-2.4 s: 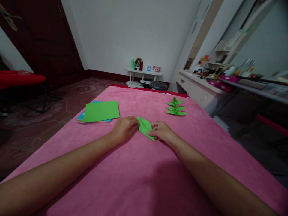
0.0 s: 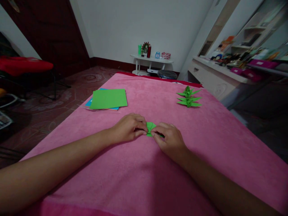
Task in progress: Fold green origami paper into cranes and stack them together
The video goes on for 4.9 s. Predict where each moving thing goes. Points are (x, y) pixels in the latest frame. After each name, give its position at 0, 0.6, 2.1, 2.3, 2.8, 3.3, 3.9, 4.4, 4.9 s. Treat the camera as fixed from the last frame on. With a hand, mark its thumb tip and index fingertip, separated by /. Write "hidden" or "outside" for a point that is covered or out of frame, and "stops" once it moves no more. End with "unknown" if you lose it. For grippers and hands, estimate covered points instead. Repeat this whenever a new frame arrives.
folded green origami paper: (150, 129) (150, 129) (151, 129) (152, 129) (151, 127) (155, 118) (149, 137) stops
left hand: (146, 133)/(148, 134) (147, 130)/(147, 132) (146, 130)/(144, 131) (143, 130)/(145, 130) (143, 121)/(140, 109) (158, 114)/(155, 119) (155, 134)/(154, 131) (149, 142)/(149, 143) (148, 140)/(149, 141)
right hand: (153, 134)/(152, 135) (155, 133)/(156, 136) (154, 132)/(158, 134) (154, 132)/(158, 126) (155, 130)/(158, 132) (160, 120)/(157, 121) (157, 141)/(156, 140) (155, 142)/(154, 141) (154, 141)/(152, 140)

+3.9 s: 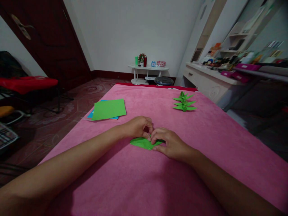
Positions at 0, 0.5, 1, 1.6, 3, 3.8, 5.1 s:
left hand: (152, 140)/(151, 138) (147, 149)/(147, 149) (146, 146)/(147, 147) (145, 146)/(145, 148) (143, 144)/(145, 147) (140, 146)/(143, 139) (145, 146)/(149, 142)
right hand: (154, 147)/(153, 146) (153, 147)/(152, 147) (152, 147)/(150, 146) (153, 143)/(153, 146) (153, 143)/(153, 147) (153, 143)/(154, 136) (152, 145)/(149, 142)

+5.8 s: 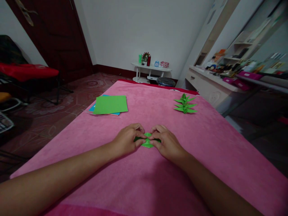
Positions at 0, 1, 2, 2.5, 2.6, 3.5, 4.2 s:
folded green origami paper: (148, 140) (152, 142) (146, 130) (147, 140) (150, 140) (151, 139) (151, 137)
left hand: (145, 141)/(149, 139) (138, 114)/(148, 124) (154, 127)/(150, 126) (154, 132)/(155, 133) (153, 151)/(153, 144) (147, 145)/(150, 146) (148, 143)/(149, 145)
right hand: (151, 141)/(148, 140) (159, 135)/(160, 140) (161, 132)/(162, 130) (155, 144)/(153, 145) (155, 144)/(152, 146) (155, 145)/(153, 146) (155, 142)/(155, 145)

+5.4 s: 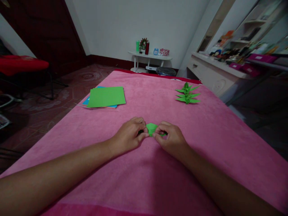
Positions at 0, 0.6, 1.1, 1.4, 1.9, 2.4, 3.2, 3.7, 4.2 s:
folded green origami paper: (151, 130) (152, 129) (151, 129) (151, 129) (151, 130) (151, 129) (159, 121) (148, 128) (150, 134)
left hand: (149, 134)/(147, 136) (147, 132)/(146, 133) (146, 132)/(146, 135) (147, 132)/(145, 134) (140, 132)/(145, 129) (151, 134)/(149, 126) (156, 123)/(154, 118) (156, 125)/(157, 124) (152, 129)/(155, 133)
right hand: (155, 134)/(158, 137) (155, 133)/(156, 135) (156, 133)/(157, 136) (156, 133)/(157, 135) (155, 133)/(157, 124) (155, 133)/(157, 123) (157, 124)/(156, 125) (166, 125)/(167, 123) (156, 137)/(152, 137)

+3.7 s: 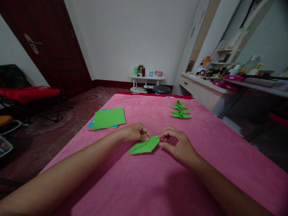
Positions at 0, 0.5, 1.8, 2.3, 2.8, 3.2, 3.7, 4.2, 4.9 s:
folded green origami paper: (145, 146) (148, 152) (151, 150) (152, 149) (151, 147) (150, 149) stops
left hand: (152, 143)/(153, 141) (150, 147)/(153, 150) (149, 153)/(150, 156) (149, 146)/(148, 149) (149, 149)/(149, 150) (148, 154)/(149, 156) (147, 154)/(149, 157) (145, 153)/(147, 157) (146, 154)/(147, 156)
right hand: (160, 142)/(161, 140) (153, 155)/(150, 154) (156, 152)/(154, 155) (153, 154)/(154, 148) (153, 149)/(153, 150) (154, 154)/(154, 155) (155, 154)/(154, 156) (157, 153)/(157, 156) (158, 152)/(157, 155)

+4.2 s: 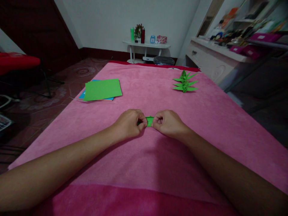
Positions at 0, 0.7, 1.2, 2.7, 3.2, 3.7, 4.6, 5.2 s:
folded green origami paper: (150, 122) (150, 122) (150, 121) (150, 122) (150, 120) (159, 97) (158, 109) (157, 109)
left hand: (143, 124)/(145, 127) (144, 125)/(145, 127) (144, 125)/(146, 125) (141, 124)/(145, 118) (142, 122)/(148, 104) (160, 99)/(161, 103) (160, 108)/(155, 113) (158, 109)/(148, 97)
right hand: (156, 124)/(156, 127) (157, 123)/(156, 126) (156, 123)/(156, 126) (157, 124)/(154, 116) (156, 123)/(158, 122) (159, 105)/(160, 105) (160, 107)/(162, 104) (160, 107)/(162, 104)

